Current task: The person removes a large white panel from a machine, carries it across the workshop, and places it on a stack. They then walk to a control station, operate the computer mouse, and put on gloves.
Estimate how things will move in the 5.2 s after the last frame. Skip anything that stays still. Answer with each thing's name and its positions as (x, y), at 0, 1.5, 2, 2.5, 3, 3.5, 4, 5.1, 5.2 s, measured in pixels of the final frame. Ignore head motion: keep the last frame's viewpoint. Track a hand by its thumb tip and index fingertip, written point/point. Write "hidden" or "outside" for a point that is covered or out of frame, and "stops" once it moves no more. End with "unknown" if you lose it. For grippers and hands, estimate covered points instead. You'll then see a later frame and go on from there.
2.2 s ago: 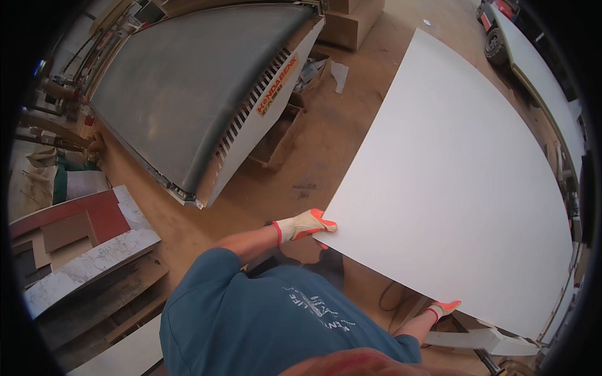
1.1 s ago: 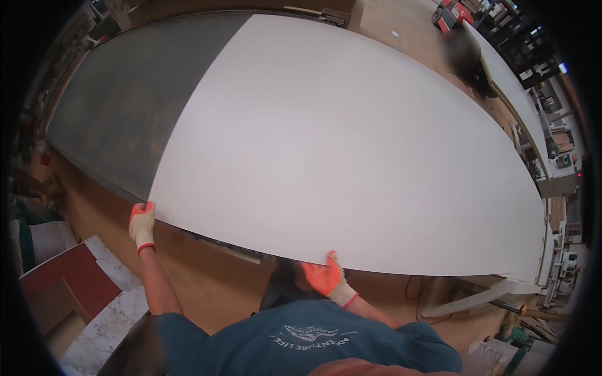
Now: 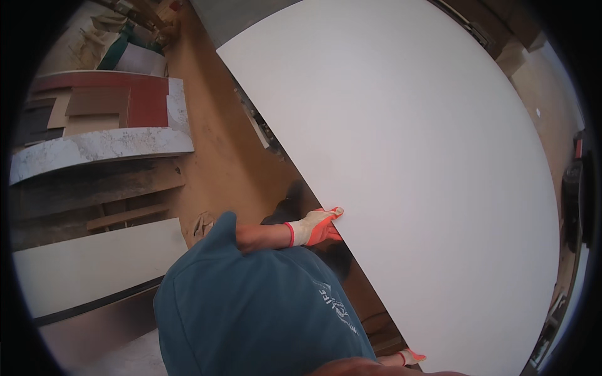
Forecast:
large white panel: (423, 174) (443, 176) (382, 82) (358, 51) (370, 59) (319, 32) outside hidden hidden
left hand: (341, 211)/(341, 215) (325, 204)/(326, 215) (312, 163)/(318, 170) (332, 195)/(344, 208) (356, 235)/(356, 248) (304, 151)/(313, 156) (359, 131)/(368, 148) (542, 142)/(539, 153) (558, 160)/(554, 170)
right hand: (430, 345)/(431, 335) (394, 359)/(397, 347) (402, 317)/(402, 307) (343, 218)/(339, 208) (452, 229)/(452, 228) (408, 133)/(396, 132) (398, 101)/(395, 115) (544, 139)/(540, 139) (558, 154)/(555, 151)

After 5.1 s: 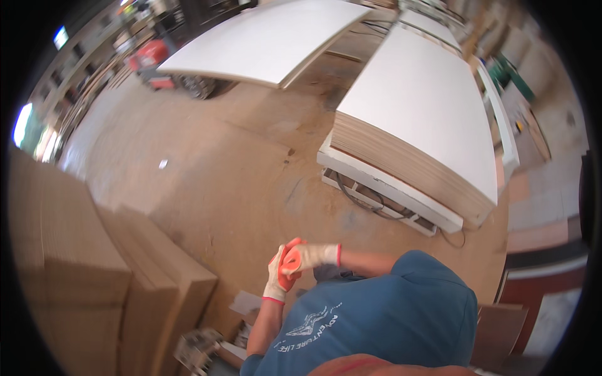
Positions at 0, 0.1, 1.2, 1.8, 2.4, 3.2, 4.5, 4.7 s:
left hand: (277, 256)/(292, 252) (280, 217)/(296, 217) (163, 163)/(167, 166) (140, 153)/(141, 156) (132, 109)/(134, 111) (188, 23)/(189, 25) (113, 108)/(114, 109) (103, 124)/(104, 127)
right hand: (293, 278)/(291, 277) (284, 233)/(279, 236) (259, 63)/(262, 59) (184, 50)/(186, 49) (165, 29)/(170, 26) (172, 28)/(178, 28) (160, 35)/(165, 35) (145, 70)/(148, 70)

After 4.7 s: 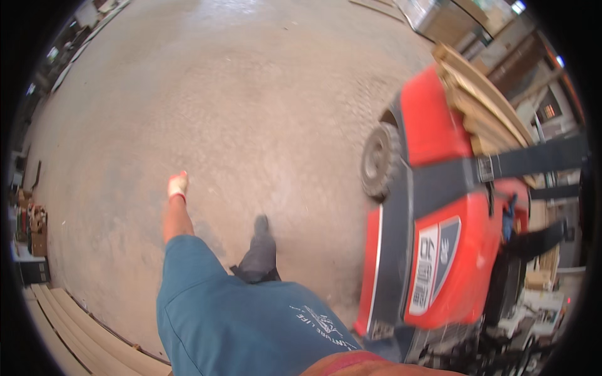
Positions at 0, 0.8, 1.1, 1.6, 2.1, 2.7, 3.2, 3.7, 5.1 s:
left hand: (187, 172)/(185, 181) (214, 112)/(211, 121) (228, 131)/(231, 139) outside/(318, 1) (369, 27)/(366, 27) (428, 38)/(427, 37) (484, 73)/(483, 76) (510, 105)/(509, 106) (537, 177)/(536, 177)
right hand: (381, 316)/(383, 315) (330, 104)/(332, 107) (342, 40)/(342, 42) (385, 79)/(384, 84) (417, 60)/(416, 64) (445, 74)/(444, 73) (481, 89)/(478, 89) (513, 102)/(512, 101) (542, 173)/(540, 173)

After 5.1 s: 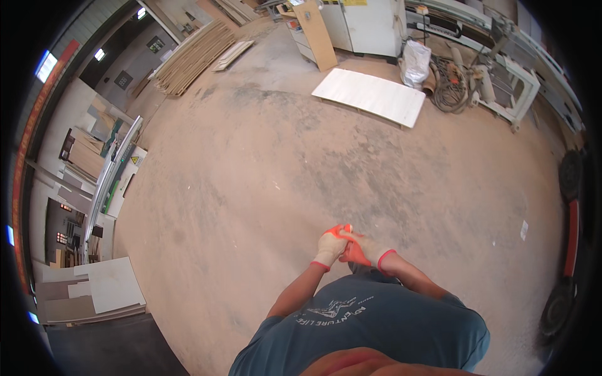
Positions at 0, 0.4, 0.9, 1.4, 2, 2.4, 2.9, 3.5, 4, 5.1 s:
left hand: (348, 230)/(346, 232) (256, 172)/(261, 175) (246, 90)/(257, 90) (232, 69)/(236, 68) (253, 54)/(254, 56) (262, 35)/(266, 35) (252, 43)/(252, 44) (271, 29)/(271, 31) (291, 19)/(291, 20) (298, 4)/(299, 6)
right hand: (342, 233)/(336, 237) (249, 171)/(252, 180) (254, 85)/(254, 90) (250, 69)/(252, 73) (247, 51)/(246, 51) (279, 37)/(281, 38) (285, 49)/(287, 51) (290, 23)/(291, 25) outside outside

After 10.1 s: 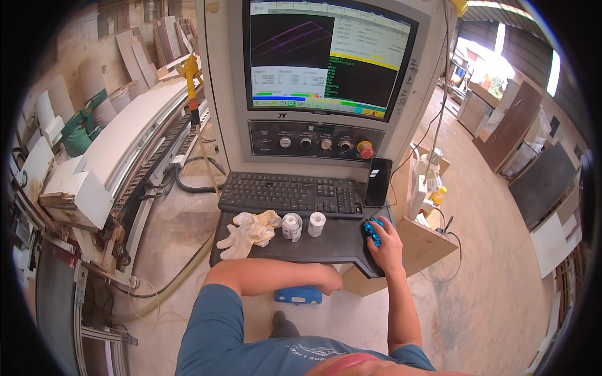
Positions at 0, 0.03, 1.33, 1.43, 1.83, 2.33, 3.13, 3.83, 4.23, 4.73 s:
left hand: (326, 292)/(331, 289) (326, 292)/(331, 289) (335, 303)/(334, 299) (338, 307)/(335, 302) (354, 294)/(381, 292) (310, 352)/(336, 332) (315, 314)/(326, 304) (296, 313)/(316, 293) (294, 304)/(311, 291) (331, 307)/(330, 293)

